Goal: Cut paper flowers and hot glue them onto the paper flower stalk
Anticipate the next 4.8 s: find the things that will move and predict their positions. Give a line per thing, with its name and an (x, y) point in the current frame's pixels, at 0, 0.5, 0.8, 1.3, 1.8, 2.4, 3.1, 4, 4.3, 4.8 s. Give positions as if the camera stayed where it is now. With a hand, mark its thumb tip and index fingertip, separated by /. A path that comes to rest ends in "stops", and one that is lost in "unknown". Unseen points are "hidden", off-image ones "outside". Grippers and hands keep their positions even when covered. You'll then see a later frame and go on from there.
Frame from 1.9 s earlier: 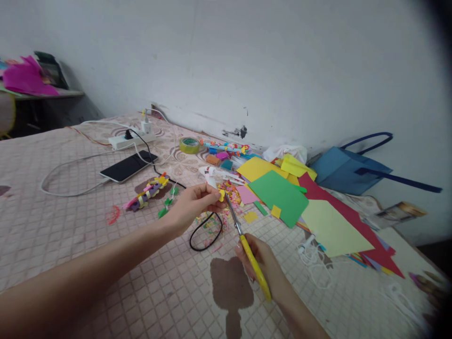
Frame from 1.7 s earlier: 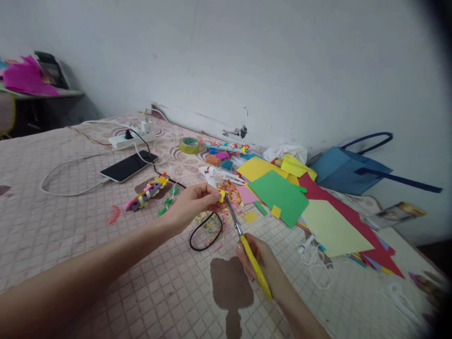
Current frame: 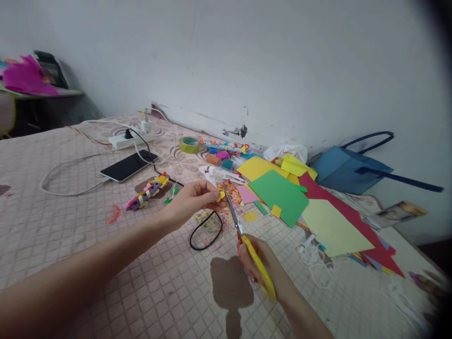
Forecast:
scissors with yellow and red handles: (244, 240) (242, 240) (241, 241) (240, 240) (240, 240) (241, 241) (240, 240) (262, 231) (266, 229) (244, 239)
small yellow paper flower: (221, 196) (223, 197) (223, 197) (223, 198) (223, 198) (222, 196) (220, 195) (240, 236) (239, 234) (226, 202)
left hand: (224, 194)/(218, 197) (224, 196)/(220, 200) (225, 197)/(220, 200) (225, 197)/(220, 201) (224, 197)/(220, 201) (224, 197)/(220, 199) (222, 193)/(218, 197) (241, 232)/(236, 238) (242, 233)/(236, 237) (227, 203)/(224, 207)
right hand: (235, 244)/(242, 257) (232, 246)/(241, 259) (233, 244)/(239, 258) (230, 243)/(238, 257) (231, 244)/(240, 258) (230, 245)/(240, 257) (229, 246)/(239, 257) (241, 240)/(246, 237) (245, 234)/(248, 236) (235, 242)/(240, 255)

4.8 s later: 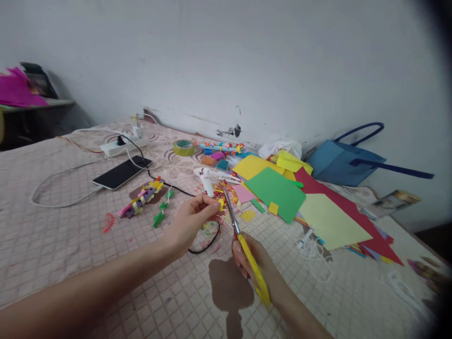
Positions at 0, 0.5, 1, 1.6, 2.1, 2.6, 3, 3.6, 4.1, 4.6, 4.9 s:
scissors with yellow and red handles: (240, 239) (237, 240) (238, 240) (237, 240) (248, 232) (257, 229) (254, 228) (261, 226) (259, 227) (245, 238) (242, 238)
small yellow paper flower: (220, 203) (220, 202) (219, 203) (219, 202) (224, 213) (236, 234) (234, 237) (234, 233) (233, 228) (221, 203) (221, 203)
left hand: (221, 204)/(218, 208) (220, 202)/(218, 207) (219, 202)/(217, 207) (220, 202)/(217, 206) (224, 210)/(220, 215) (237, 234)/(232, 239) (238, 236)/(233, 239) (236, 230)/(230, 235) (236, 229)/(230, 234) (223, 204)/(219, 209) (223, 204)/(217, 209)
right hand: (231, 243)/(237, 256) (227, 248)/(235, 259) (229, 246)/(238, 258) (228, 246)/(239, 257) (235, 239)/(242, 248) (237, 240)/(242, 238) (237, 243)/(241, 240) (240, 235)/(244, 236) (242, 232)/(244, 239) (237, 244)/(242, 255) (235, 247)/(239, 255)

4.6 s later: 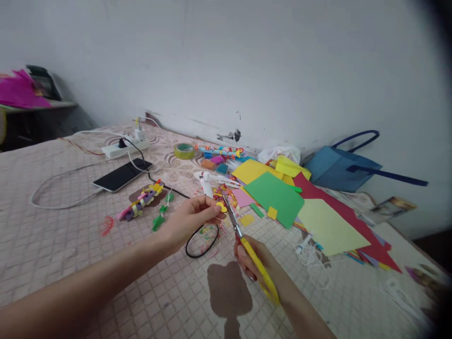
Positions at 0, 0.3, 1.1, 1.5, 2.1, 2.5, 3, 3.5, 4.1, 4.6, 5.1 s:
right hand: (236, 248)/(241, 260) (234, 251)/(238, 260) (234, 253)/(238, 264) (232, 252)/(238, 264) (235, 245)/(237, 258) (237, 245)/(236, 257) (230, 251)/(234, 260) stops

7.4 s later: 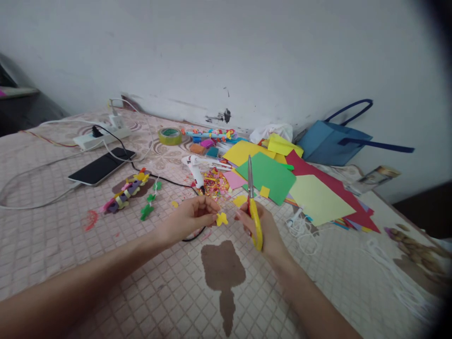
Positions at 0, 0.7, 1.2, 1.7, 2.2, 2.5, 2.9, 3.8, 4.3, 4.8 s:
scissors with yellow and red handles: (252, 204) (259, 198) stops
small yellow paper flower: (222, 219) (218, 221) (220, 228) (220, 225) (217, 229) (217, 230) (215, 235) hidden hidden hidden
small yellow paper flower: (175, 204) (175, 204) (175, 204) (175, 204) (175, 204) (175, 204) (174, 205) (197, 221) (199, 222) (196, 227)
left hand: (222, 219)/(219, 214) (221, 219)/(218, 217) (225, 224)/(224, 222) (178, 198)/(180, 200) (172, 204)/(174, 207) (173, 201)/(176, 202) (174, 204)/(173, 205) (196, 225)/(195, 223) (198, 227)/(197, 225) (200, 227)/(195, 230)
right hand: (236, 211)/(242, 212) (261, 203)/(266, 199) (225, 224)/(225, 225) (220, 226)/(222, 222) (217, 230)/(218, 227) (219, 231)/(218, 227) (221, 227)/(220, 226) (196, 223)/(200, 226) (199, 223)/(202, 227) (202, 224)/(204, 228)

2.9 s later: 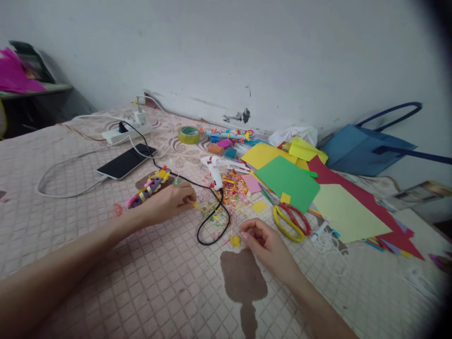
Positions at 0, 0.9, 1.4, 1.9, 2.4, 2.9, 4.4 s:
small yellow paper flower: (236, 241) hidden hidden hidden (234, 239) (231, 236) (220, 237)
small yellow paper flower: (195, 205) (221, 226) (223, 227) (220, 232) (216, 228) (218, 231) (219, 235)
left hand: (195, 204)/(193, 206) (220, 230)/(218, 227) (221, 233)/(219, 230) (224, 233)/(217, 235) (219, 229)/(212, 232) (221, 234)/(217, 236) (223, 240)/(215, 241)
right hand: (243, 234)/(241, 232) (221, 229)/(223, 231) (224, 229)/(225, 233) (226, 229)/(227, 233) (243, 244)/(240, 239) (233, 234)/(235, 236) (222, 234)/(222, 242)

